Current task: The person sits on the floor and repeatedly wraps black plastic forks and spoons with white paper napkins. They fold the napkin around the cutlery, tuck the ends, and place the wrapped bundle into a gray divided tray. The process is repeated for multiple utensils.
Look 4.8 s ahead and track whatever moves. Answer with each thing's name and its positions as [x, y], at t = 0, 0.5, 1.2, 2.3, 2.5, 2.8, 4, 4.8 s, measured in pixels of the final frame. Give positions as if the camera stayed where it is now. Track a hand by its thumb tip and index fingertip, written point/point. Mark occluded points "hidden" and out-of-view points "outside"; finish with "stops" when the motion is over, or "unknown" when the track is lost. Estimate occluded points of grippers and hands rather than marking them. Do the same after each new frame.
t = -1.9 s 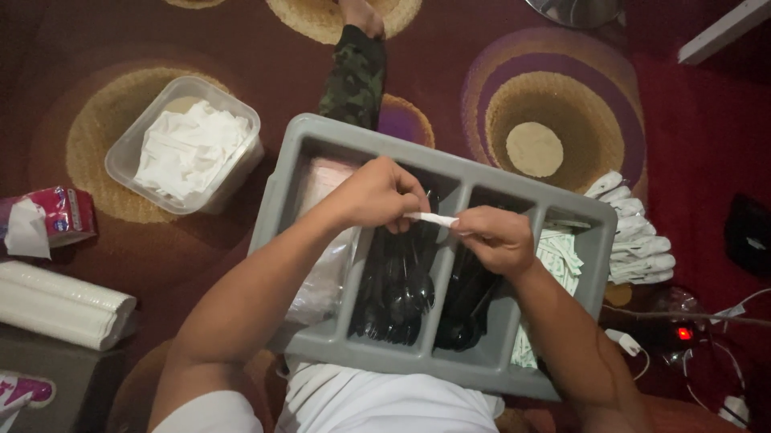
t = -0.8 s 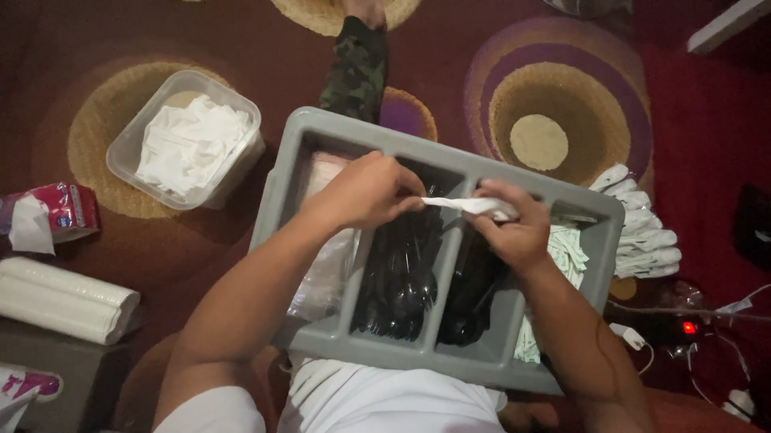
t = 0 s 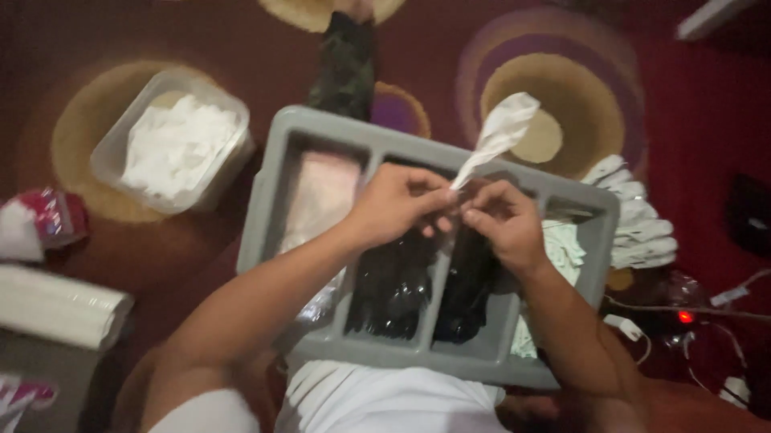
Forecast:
napkin-wrapped plastic cutlery: [494, 141] [502, 154] [638, 115] [643, 110] [639, 102] [503, 134] [451, 162] [451, 169]
paper-wrapped toothpick: hidden hidden hidden [621, 243] [571, 199] [456, 183] [445, 203] [447, 204]
left hand: [453, 197]/[457, 194] [454, 207]/[453, 209] [510, 265]/[503, 251] [604, 237]/[602, 234] [581, 194]/[584, 186] [454, 175]/[459, 155] [442, 193]/[442, 181] [452, 197]/[444, 183]
right hand: [465, 211]/[474, 204] [464, 214]/[467, 185] [626, 125]/[619, 115] [612, 135]/[607, 126] [593, 139]/[597, 125] [481, 187]/[496, 160] [447, 225]/[460, 169] [449, 222]/[459, 177]

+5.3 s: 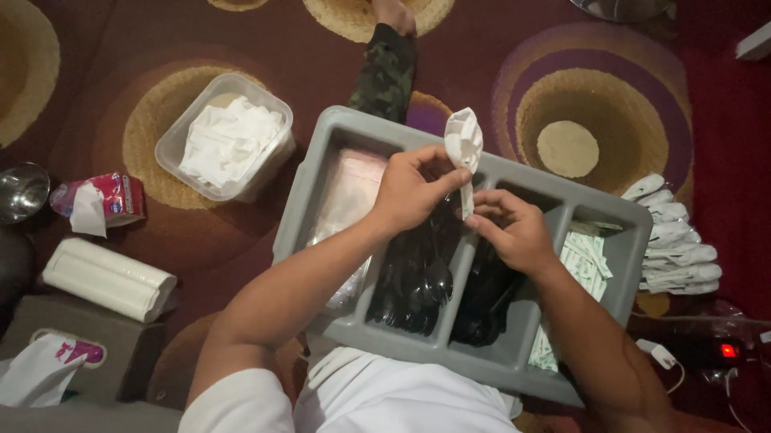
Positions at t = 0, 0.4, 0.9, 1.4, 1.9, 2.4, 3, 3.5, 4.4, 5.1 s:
napkin-wrapped plastic cutlery: [464, 150] [464, 154] [573, 120] [566, 115] [555, 117] [542, 121] [541, 122] [546, 135] [513, 137] [618, 119]
paper-wrapped toothpick: [466, 188] [466, 190] [556, 149] [548, 149] [540, 154] [532, 152] [532, 156] [531, 174] [508, 174] [590, 150]
clear plastic sleeve: hidden hidden hidden hidden hidden [361, 225] [365, 227] [455, 168] [433, 233] [486, 158]
left hand: [471, 176]/[464, 166] [471, 179]/[464, 166] [388, 147]/[386, 145] [372, 174]/[367, 175] [369, 180]/[379, 187] [379, 176]/[380, 182] [373, 160]/[371, 161] [446, 172]/[459, 137] [459, 212]/[477, 147] [494, 240]/[478, 229]
right hand: [467, 218]/[470, 197] [466, 217]/[467, 202] [536, 182]/[546, 172] [531, 178]/[541, 164] [528, 180]/[535, 173] [522, 183]/[528, 168] [520, 185]/[526, 173] [516, 198]/[521, 179] [505, 203]/[510, 189] [571, 170]/[571, 173]

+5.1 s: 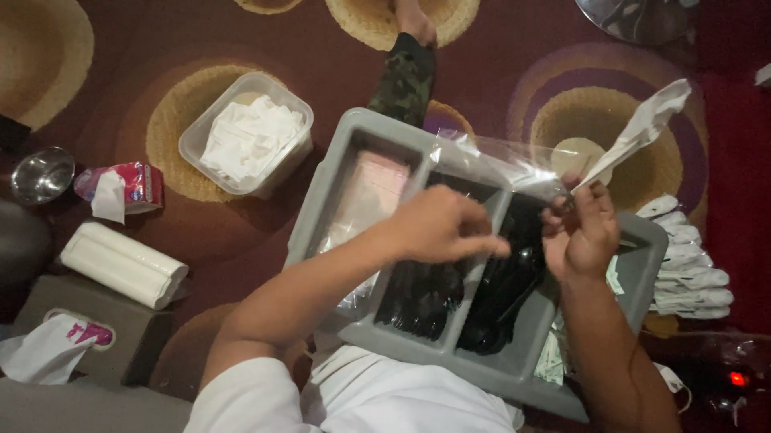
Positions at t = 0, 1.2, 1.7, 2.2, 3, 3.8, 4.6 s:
napkin-wrapped plastic cutlery: [632, 136] [580, 138] [488, 176] [477, 183] [472, 188] stops
paper-wrapped toothpick: [604, 165] [564, 176] [496, 206] [486, 214] stops
clear plastic sleeve: [500, 167] [446, 123] [430, 105] [433, 115] [442, 124] [417, 108] [428, 115]
left hand: [505, 247]/[489, 235] [451, 138]/[449, 138] [437, 129]/[437, 119] [443, 130]/[439, 131] [451, 147]/[445, 143] [439, 134]/[427, 134] [446, 138]/[436, 136]
right hand: [583, 184]/[583, 187] [544, 205]/[553, 193] [495, 233]/[492, 219] [488, 239]/[486, 228] stops

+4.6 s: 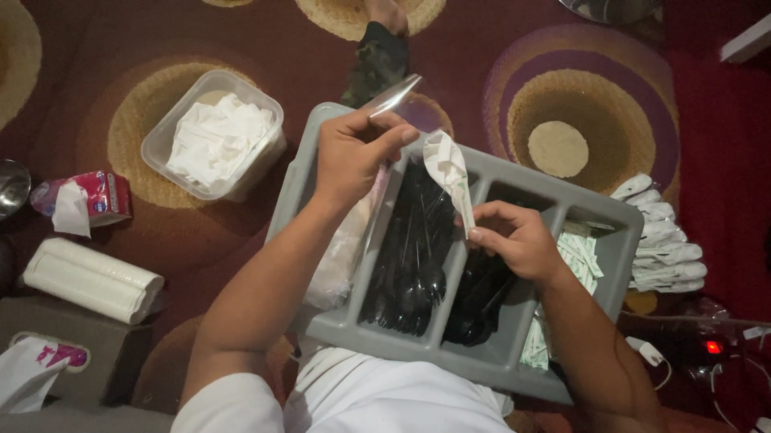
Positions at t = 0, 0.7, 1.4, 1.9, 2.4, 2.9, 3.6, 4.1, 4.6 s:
napkin-wrapped plastic cutlery: [451, 176] [452, 177] [453, 175] [448, 170] [451, 161] [448, 157] [436, 142] [446, 136] [440, 128]
paper-wrapped toothpick: [465, 206] [465, 206] [466, 204] [461, 200] [461, 185] [455, 179] [448, 177] [455, 177] [447, 174]
clear plastic sleeve: [401, 106] [413, 117] [434, 138] [423, 125] [442, 146] [443, 149] [436, 145] [447, 158] [442, 156]
left hand: [421, 130]/[410, 128] [435, 153]/[428, 147] [452, 183]/[444, 178] [467, 190]/[454, 166] [464, 210]/[447, 202] [475, 195]/[450, 198] [470, 188]/[452, 188] [476, 207]/[471, 191] [464, 194]/[461, 184]
right hand: [468, 233]/[465, 221] [470, 233]/[467, 220] [469, 232]/[465, 220] [466, 230]/[465, 216] [472, 223]/[498, 182] [467, 225]/[485, 197] [467, 225]/[478, 200] [467, 220]/[481, 197] [479, 230]/[480, 206]

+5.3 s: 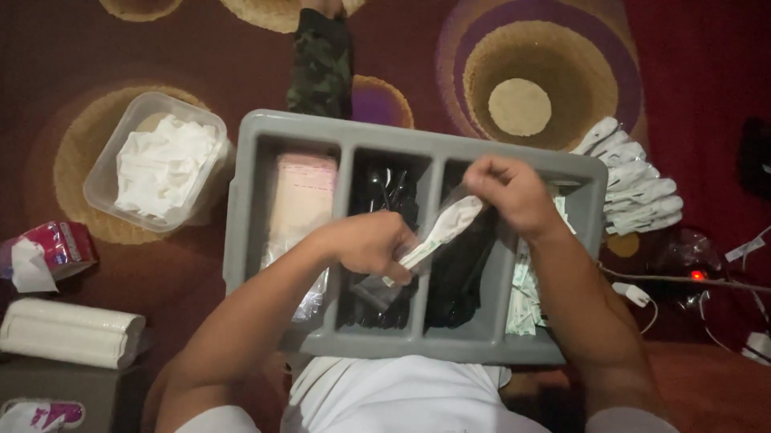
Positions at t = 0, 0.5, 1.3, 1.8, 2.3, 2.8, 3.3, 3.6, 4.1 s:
napkin-wrapped plastic cutlery: [440, 237] [438, 236] [408, 152] [427, 159] [686, 68] [654, 177] hidden hidden hidden
paper-wrapped toothpick: [416, 257] [414, 256] [404, 197] [419, 202] [633, 95] hidden hidden hidden hidden
clear plastic sleeve: [422, 247] [421, 247] [405, 182] [422, 186] [669, 73] [640, 185] hidden hidden hidden
left hand: [407, 284]/[396, 272] [410, 284]/[395, 275] [417, 227]/[410, 215] [423, 227]/[394, 226] [409, 175]/[403, 143] [384, 152]/[365, 119] [393, 157]/[363, 123] [381, 174]/[352, 139] [240, 157]/[230, 131]
right hand: [467, 177]/[465, 180] [475, 182]/[475, 181] [474, 236]/[455, 196] [463, 225]/[440, 192] [652, 109]/[662, 83] [637, 191]/[647, 181] [611, 118]/[631, 91] [437, 135]/[439, 120] [396, 159]/[399, 152]

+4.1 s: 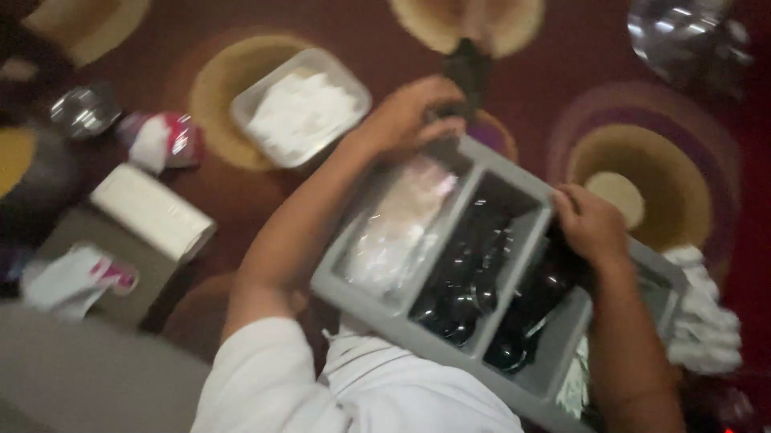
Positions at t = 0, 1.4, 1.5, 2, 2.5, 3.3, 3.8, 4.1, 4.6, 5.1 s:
white paper napkin: hidden [364, 44] [401, 45] [595, 190] [604, 191] [581, 195] [582, 196] [587, 233] [585, 223] [579, 255]
left hand: [463, 127]/[464, 104] [349, 32]/[352, 31] [393, 25]/[393, 28] [590, 167]/[588, 167] [606, 179]/[603, 160] [565, 124]/[571, 120] [583, 129]/[590, 126] [612, 205]/[626, 201] [589, 171]/[608, 164] [602, 228]/[632, 226]
right hand: [557, 197]/[555, 193] [588, 203]/[588, 209] [588, 204]/[585, 200] [601, 226]/[637, 186] [594, 223]/[603, 204] [611, 213]/[599, 206] [625, 213]/[616, 212] [553, 275]/[566, 243] [587, 266]/[585, 253] [556, 277]/[577, 256]

